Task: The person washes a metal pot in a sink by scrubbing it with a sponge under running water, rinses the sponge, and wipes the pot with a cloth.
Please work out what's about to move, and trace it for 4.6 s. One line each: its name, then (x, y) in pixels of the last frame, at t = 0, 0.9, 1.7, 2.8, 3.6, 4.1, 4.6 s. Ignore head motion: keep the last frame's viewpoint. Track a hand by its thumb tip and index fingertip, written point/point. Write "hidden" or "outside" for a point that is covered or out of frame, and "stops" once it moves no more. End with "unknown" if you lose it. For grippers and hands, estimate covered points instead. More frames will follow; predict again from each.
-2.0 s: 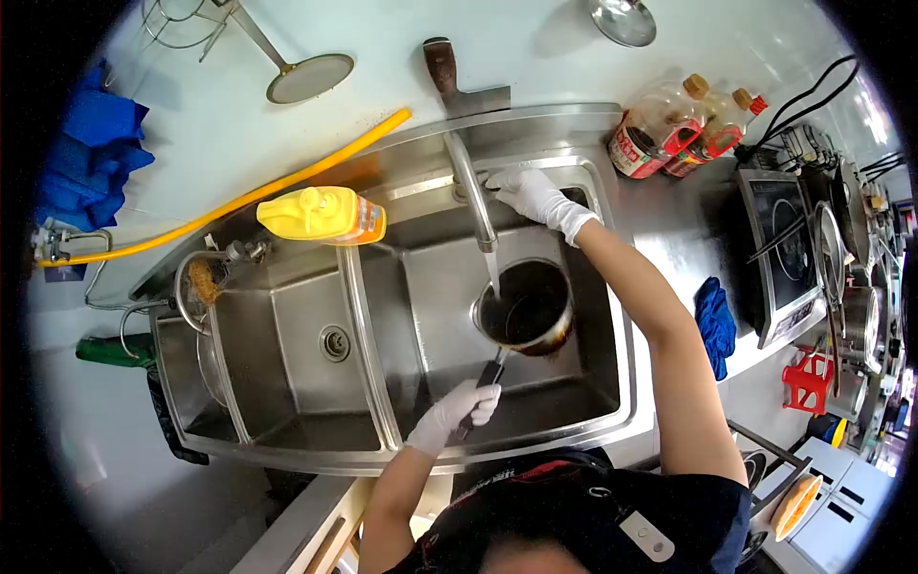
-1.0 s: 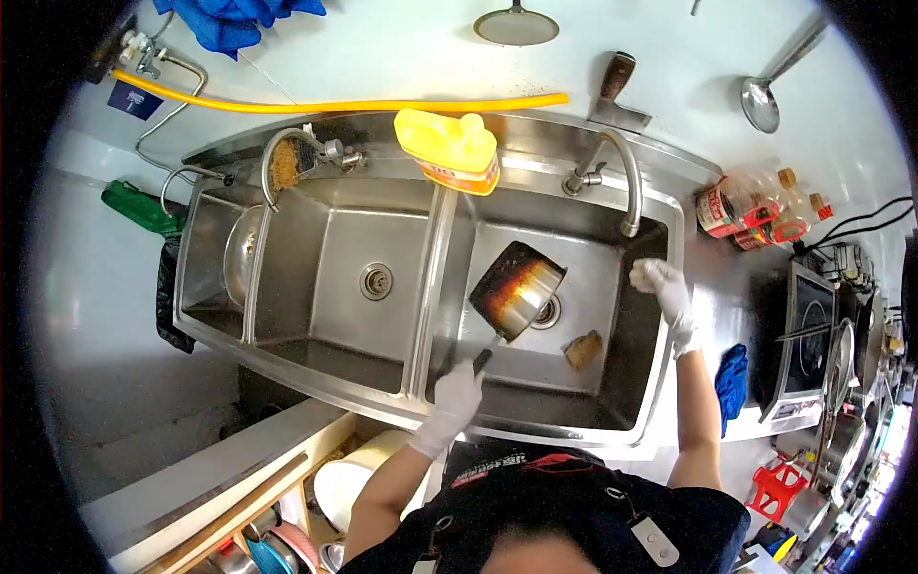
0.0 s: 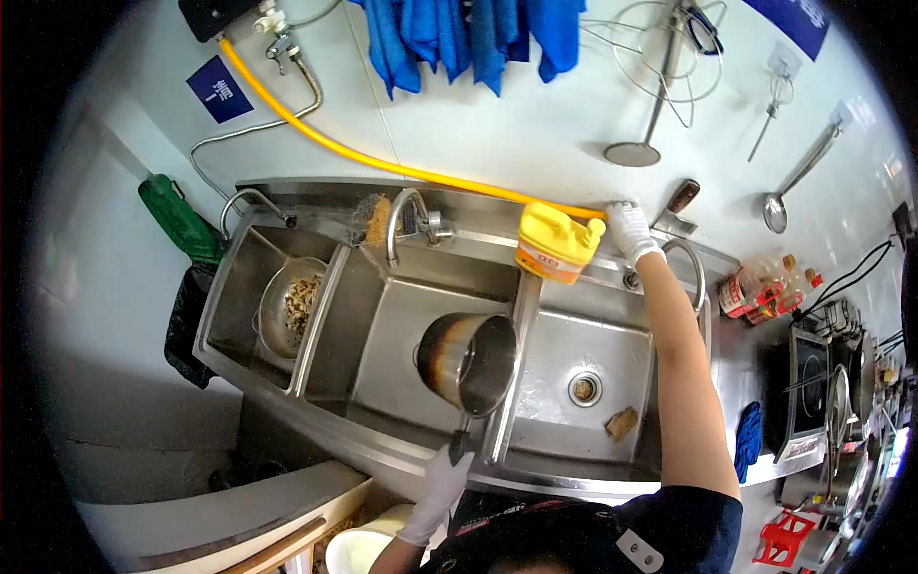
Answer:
scorched metal saucepan with black handle: (468, 363) (423, 358) (403, 361) (453, 364) (595, 343) (605, 330) (617, 326)
yellow rubber hose: (380, 165) (378, 170) (489, 200) stops
left hand: (473, 455)/(463, 448) (434, 442)/(426, 437) (416, 439)/(411, 440) (437, 452)/(431, 449) (585, 405)/(575, 416) (589, 396)/(579, 404) (588, 387)/(574, 395)
right hand: (614, 219)/(612, 214) (541, 323)/(544, 297) (277, 64)/(300, 51) (396, 105)/(387, 132) (674, 412)/(660, 415) (665, 418)/(652, 423) (640, 416)/(629, 423)

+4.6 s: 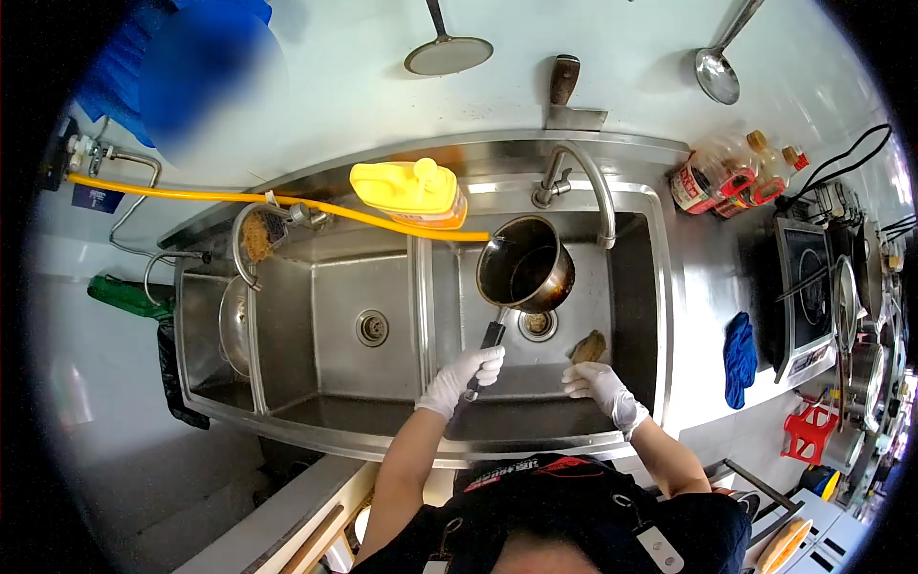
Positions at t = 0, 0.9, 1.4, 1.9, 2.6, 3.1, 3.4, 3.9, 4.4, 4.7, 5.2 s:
scorched metal saucepan with black handle: (525, 265) (532, 269) (546, 272) (523, 267) (532, 278) (554, 259) (551, 258) (525, 278) (516, 294) (521, 302) (496, 344)
small brown scouring cloth: (588, 347) (588, 347) (588, 347) (588, 344) (592, 330) (601, 358) (598, 359) (594, 353) (594, 373) (595, 368) (585, 380)
left hand: (502, 348)/(487, 361) (514, 349)/(502, 354) (515, 347)/(499, 356) (509, 348)/(498, 354) (503, 344)/(497, 359) (512, 312)/(511, 334) (503, 303)/(500, 327) (515, 345)/(507, 361) (498, 367)/(490, 368) (478, 367)/(477, 371) (500, 406)/(494, 419)
right hand: (580, 367)/(569, 376) (596, 356)/(588, 364) (600, 352)/(594, 359) (572, 353)/(596, 335) (587, 327)/(594, 321) (598, 358)/(602, 345) (594, 357)/(599, 346) (591, 360)/(600, 344) (587, 359)/(590, 359) (588, 368)/(592, 368) (403, 344)/(399, 333)

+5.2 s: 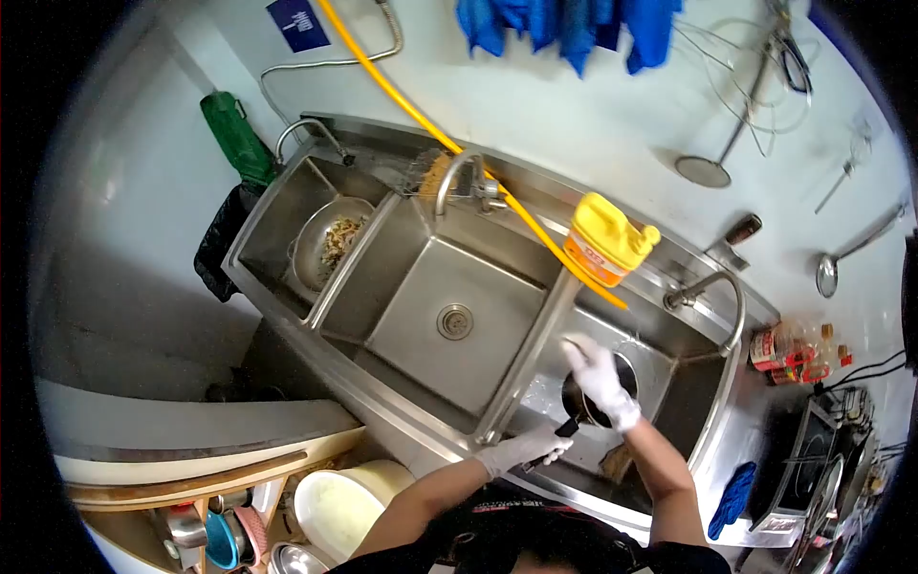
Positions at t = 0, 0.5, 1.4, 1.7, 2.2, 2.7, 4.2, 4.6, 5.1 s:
scorched metal saucepan with black handle: (598, 390) (555, 404) (592, 395) (614, 367) (614, 310) (624, 296) (638, 356) (647, 355) (634, 406)
tan scrubbing sponge with steel wool: (433, 175) (433, 185) (461, 237) (641, 184) (624, 193) (622, 198) (697, 427) (684, 432) (581, 410)
left hand: (572, 442)/(561, 451) (534, 451)/(514, 459) (548, 451)/(533, 456) (542, 447)/(537, 450) (548, 397)/(545, 413) (562, 379)/(558, 395) (606, 391)/(605, 403) (610, 403)/(603, 413) (581, 468)/(570, 471)
right hand: (566, 348)/(564, 338) (438, 180)/(416, 158) (472, 247)/(474, 228) (654, 197)/(668, 161) (640, 207)/(648, 177) (637, 212)/(646, 184) (705, 441)/(718, 424) (694, 444)/(703, 429) (596, 420)/(593, 416)

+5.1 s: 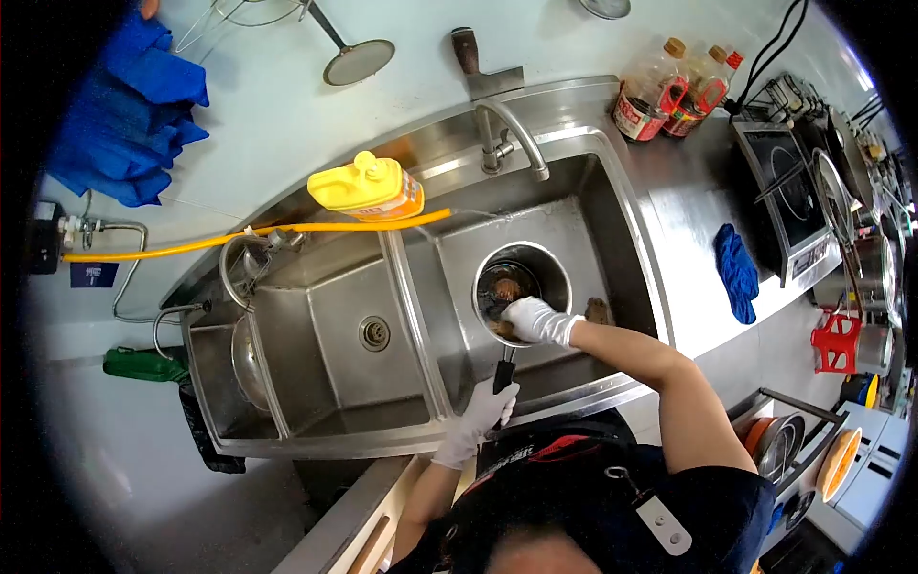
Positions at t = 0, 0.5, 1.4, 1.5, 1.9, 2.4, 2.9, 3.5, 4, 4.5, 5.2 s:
scorched metal saucepan with black handle: (522, 291) (525, 297) (537, 271) (534, 268) (533, 275) (508, 270) (519, 281) (528, 279) (532, 281) (525, 275) (516, 272)
tan scrubbing sponge with steel wool: (503, 321) (496, 301) (521, 246) (505, 264) (516, 227) (516, 306) (515, 314) (507, 256) (495, 294) (498, 274) (491, 254)
left hand: (519, 386)/(512, 396) (521, 393)/(515, 400) (533, 364)/(525, 370) (530, 361)/(523, 369) (528, 366)/(521, 373) (506, 364)/(500, 371) (509, 371)/(503, 380) (524, 367)/(517, 377) (524, 376)/(517, 382) (516, 371)/(509, 376) (521, 368)/(516, 376)
right hand: (513, 325)/(511, 323) (495, 306)/(493, 303) (512, 240)/(525, 237) (497, 269)/(514, 248) (520, 240)/(519, 224) (538, 309)/(528, 303) (534, 312)/(530, 307) (506, 249)/(508, 244) (496, 309)/(495, 302) (497, 289)/(491, 276) (495, 236)/(487, 237)

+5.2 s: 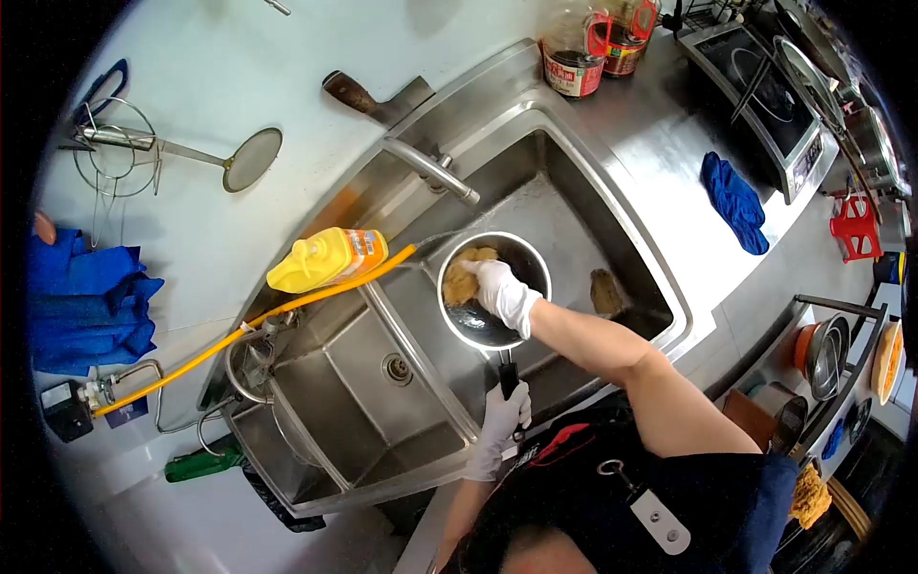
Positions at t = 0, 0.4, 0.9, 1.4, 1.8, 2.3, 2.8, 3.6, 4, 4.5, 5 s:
scorched metal saucepan with black handle: (493, 290) (492, 284) (491, 286) (519, 294) (502, 286) (511, 294) (520, 291) (516, 288) (506, 295) (512, 287) (501, 284)
tan scrubbing sponge with steel wool: (465, 277) (459, 276) (459, 312) (490, 316) (506, 320) (532, 262) (486, 276) (486, 265) (501, 332) (501, 317) (521, 265)
right hand: (462, 259)/(456, 260) (451, 273)/(450, 264) (464, 332)/(467, 322) (468, 297)/(464, 298) (527, 331)/(514, 317) (536, 290)/(530, 279) (497, 283)/(494, 274) (491, 252)/(488, 255) (521, 337)/(512, 331) (508, 331)/(497, 321) (529, 289)/(520, 275)

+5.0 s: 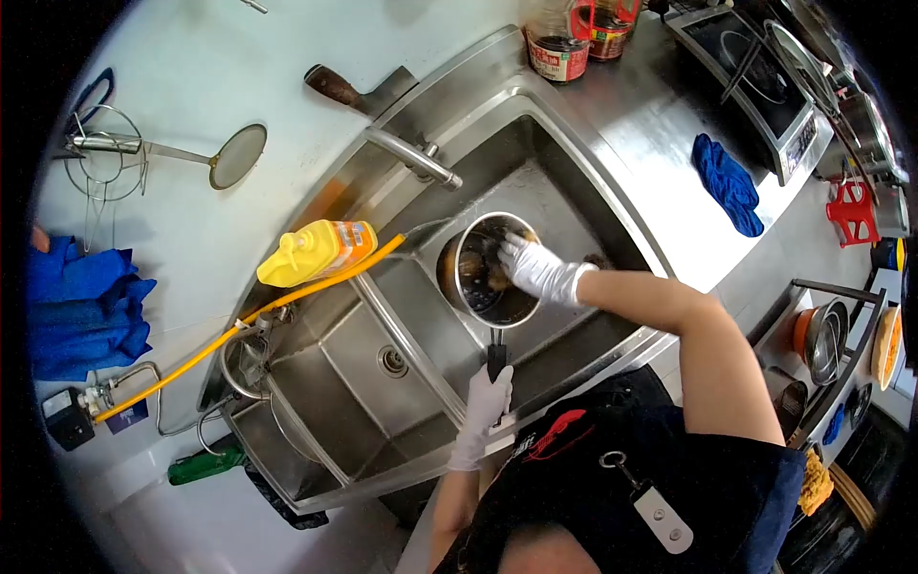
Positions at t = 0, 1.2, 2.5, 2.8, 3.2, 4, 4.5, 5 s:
scorched metal saucepan with black handle: (491, 270) (494, 275) (472, 274) (486, 289) (495, 269) (481, 269) (486, 275) (481, 267)
tan scrubbing sponge with steel wool: (511, 251) (469, 303) (519, 271) (482, 252) (485, 304) (451, 295) (488, 292) (482, 291)
left hand: (514, 368)/(510, 379) (526, 375)/(522, 384) (513, 371)/(507, 381) (491, 385)/(488, 392) (490, 369)/(482, 383) (497, 371)/(495, 378) (495, 370)/(490, 373) (499, 356)/(496, 366)
right hand: (519, 275)/(510, 261) (474, 307)/(455, 295) (506, 269)/(521, 257) (493, 249)/(476, 234) (474, 280)/(461, 275) (455, 293)/(439, 292) (494, 300)/(490, 293) (472, 295)/(474, 292)

